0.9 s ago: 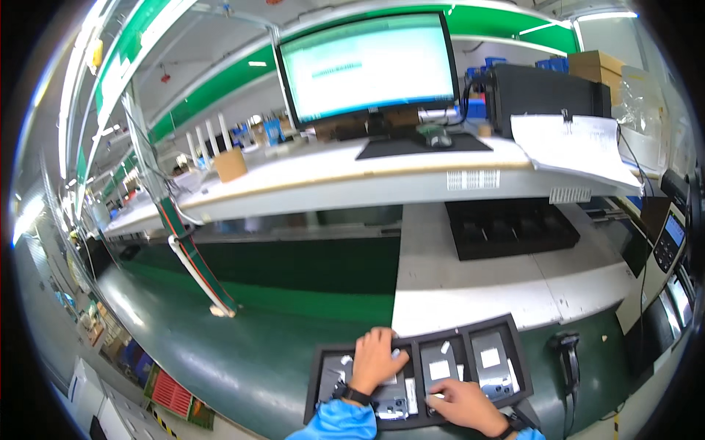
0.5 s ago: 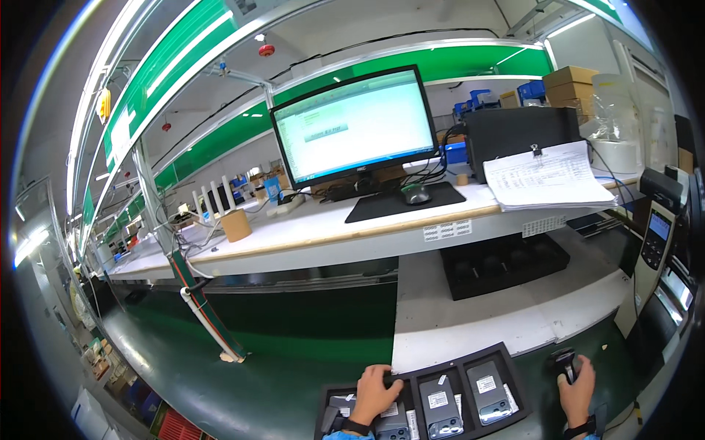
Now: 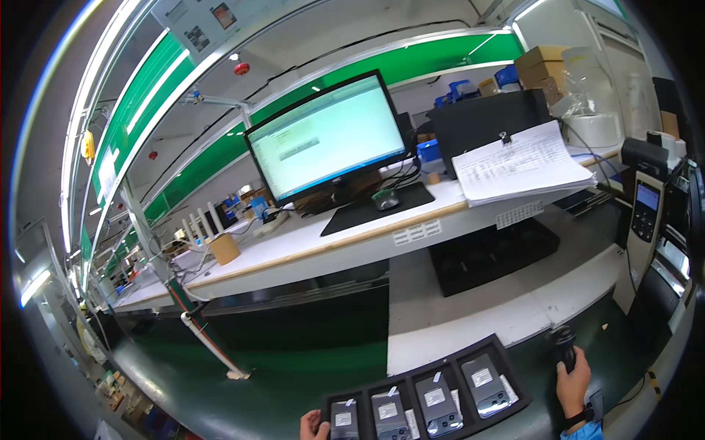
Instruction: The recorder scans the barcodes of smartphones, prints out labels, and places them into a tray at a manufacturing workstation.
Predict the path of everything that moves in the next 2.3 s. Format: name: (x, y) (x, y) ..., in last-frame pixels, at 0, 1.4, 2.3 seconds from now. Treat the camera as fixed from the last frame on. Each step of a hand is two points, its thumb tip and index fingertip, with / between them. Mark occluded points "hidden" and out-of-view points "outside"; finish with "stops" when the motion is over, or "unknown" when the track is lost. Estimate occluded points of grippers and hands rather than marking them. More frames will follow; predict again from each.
black handheld barcode scanner: (564, 345) (418, 413) (588, 335)
black foam tray with four slots: (424, 400) (470, 384) (471, 385)
gray smartphone with white label: (345, 422) (345, 422) (400, 407)
left hand: (326, 424)/(318, 412) (390, 371)/(383, 362) (400, 382)/(390, 364)
right hand: (562, 368)/(574, 348) (418, 421)/(421, 436) (586, 344)/(594, 337)

